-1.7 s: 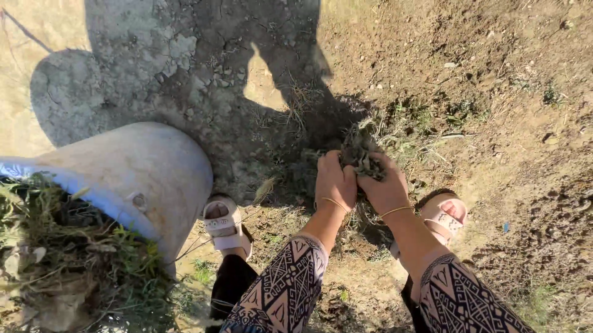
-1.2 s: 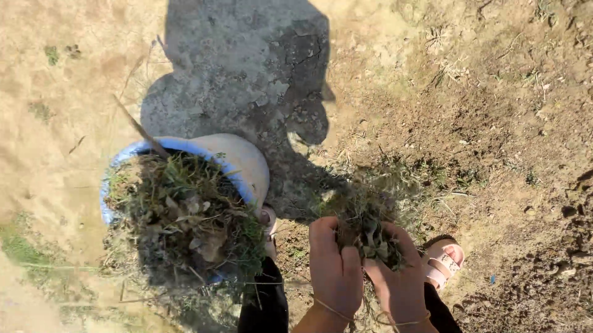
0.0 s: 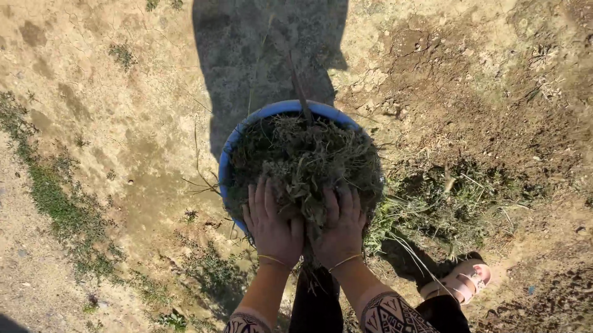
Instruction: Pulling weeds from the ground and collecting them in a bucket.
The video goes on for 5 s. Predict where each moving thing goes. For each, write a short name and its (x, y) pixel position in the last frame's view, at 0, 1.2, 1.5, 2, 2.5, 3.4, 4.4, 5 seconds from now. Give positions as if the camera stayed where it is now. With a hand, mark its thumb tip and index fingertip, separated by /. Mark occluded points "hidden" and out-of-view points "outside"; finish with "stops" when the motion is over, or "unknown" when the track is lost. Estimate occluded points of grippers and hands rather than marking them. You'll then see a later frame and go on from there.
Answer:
large bunch of long grassy weeds: (417, 208) (467, 211) (451, 216) (431, 213) (478, 251) (303, 180) (300, 167) (286, 180)
left hand: (296, 218)/(266, 183) (466, 223)/(469, 197) (445, 232)/(441, 208) (416, 218)/(396, 205) (491, 259)/(472, 237) (297, 215)/(260, 179) (293, 205)/(272, 189) (276, 223)/(267, 219)
right hand: (311, 223)/(332, 189) (445, 225)/(460, 221) (434, 240)/(447, 236) (424, 235)/(438, 234) (468, 284)/(474, 289) (305, 215)/(338, 176) (295, 210)/(317, 177) (323, 231)/(319, 219)

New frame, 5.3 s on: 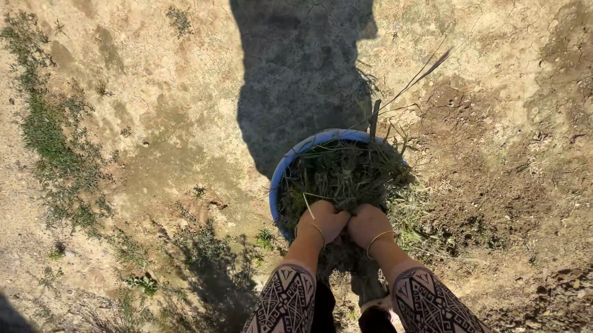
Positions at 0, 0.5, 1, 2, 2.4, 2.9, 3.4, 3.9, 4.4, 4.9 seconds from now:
clump of short weed scraps: hidden hidden hidden (431, 217) (447, 236) (448, 241) (468, 253) (468, 253) (468, 253) (435, 251)
left hand: (346, 216)/(339, 236) (337, 203)/(334, 213) (338, 206)/(331, 217) (416, 299)/(408, 284) (410, 297)/(400, 285) (413, 298)/(403, 285) (404, 299)/(397, 286) (402, 303)/(390, 288) (400, 301)/(392, 284) (404, 304)/(399, 288)
right hand: (353, 222)/(356, 224) (347, 210)/(349, 213) (343, 209)/(342, 213) (448, 197)/(460, 176) (411, 237)/(414, 225) (414, 249)/(417, 234) (436, 210)/(448, 193) (492, 236)/(507, 229) (449, 245)/(453, 237) (416, 262)/(425, 247)

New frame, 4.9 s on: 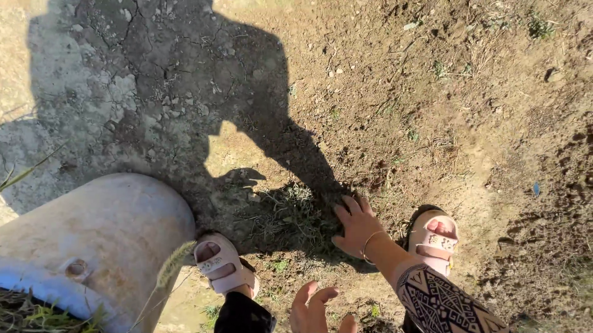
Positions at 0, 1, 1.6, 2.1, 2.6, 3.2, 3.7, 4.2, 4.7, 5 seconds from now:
clump of short weed scraps: (310, 217) (317, 223) (323, 216) (322, 260) outside outside hidden hidden hidden hidden
left hand: (349, 317)/(334, 293) (339, 327)/(323, 298) (333, 226)/(316, 207) (323, 265)/(310, 253) outside outside outside (297, 223)/(289, 224) (301, 204)/(294, 204) (319, 209)/(307, 203)
right hand: (337, 230)/(339, 194) (399, 202)/(424, 178) (331, 233)/(342, 210) (329, 276)/(335, 251) outside outside outside (353, 321)/(364, 302) (357, 299)/(366, 282) (362, 271)/(386, 247)

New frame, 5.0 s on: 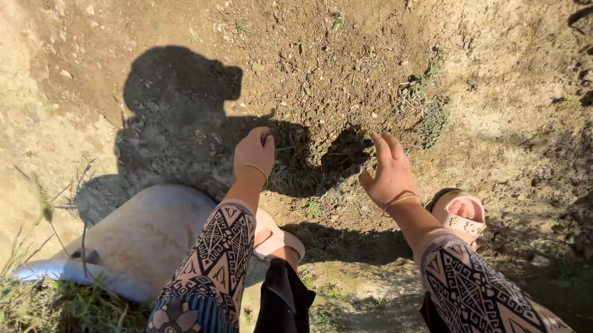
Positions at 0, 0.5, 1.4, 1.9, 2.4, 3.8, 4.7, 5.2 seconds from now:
small handful of grass bits: (310, 166) (329, 192) (324, 208) (331, 199) (330, 195) outside hidden hidden
left hand: (277, 137)/(269, 140) (305, 200)/(300, 183) (311, 195)/(288, 185) (313, 192)/(300, 192) (318, 178)/(308, 183) outside outside outside
right hand: (362, 175)/(375, 135) (365, 209)/(366, 201) (348, 228)/(362, 237) (358, 206)/(374, 209) (348, 205)/(362, 206) outside outside outside

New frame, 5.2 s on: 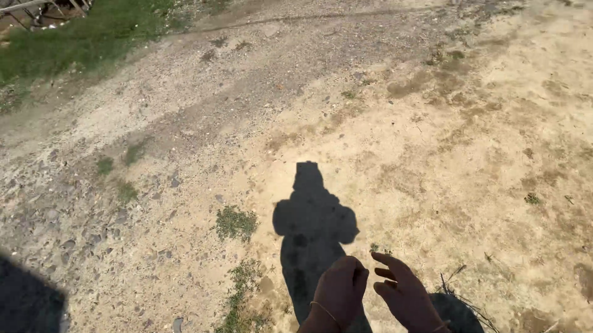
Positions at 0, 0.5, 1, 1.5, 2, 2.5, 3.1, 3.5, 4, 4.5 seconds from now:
left hand: (365, 271)/(359, 269) (259, 98)/(263, 112) (186, 15)/(189, 21) outside outside outside outside outside outside outside
right hand: (376, 284)/(376, 255) (267, 113)/(267, 107) (197, 27)/(196, 26) outside outside outside outside outside outside outside

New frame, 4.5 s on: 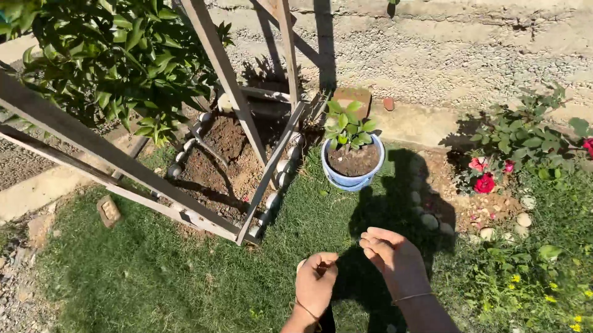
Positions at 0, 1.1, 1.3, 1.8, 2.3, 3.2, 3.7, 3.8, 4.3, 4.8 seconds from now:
forked bare branch: hidden hidden (310, 164) (304, 173) (312, 150) (324, 127) (324, 130) (324, 131) (323, 136) (319, 143)
dry twiggy plant stalk with roots: (313, 109) (313, 109) (313, 109) (313, 109) (313, 109) (322, 103) (322, 98) (325, 99) (324, 109) (324, 116)
left hand: (334, 265)/(335, 257) (309, 177)/(307, 178) (308, 183)/(308, 184) (302, 186)/(301, 188) (298, 173)/(298, 175) (315, 124)/(308, 118) (317, 120)/(310, 113) (318, 119)/(312, 113) (312, 130)/(310, 123) (302, 137)/(300, 136)
right hand: (376, 239)/(372, 232) (317, 185)/(320, 186) (315, 189)/(321, 184) (310, 185)/(313, 190) (309, 170)/(312, 177) (316, 140)/(313, 143) (317, 144)/(313, 148) (316, 145)/(313, 149) (317, 152)/(313, 156) (320, 160)/(319, 165)

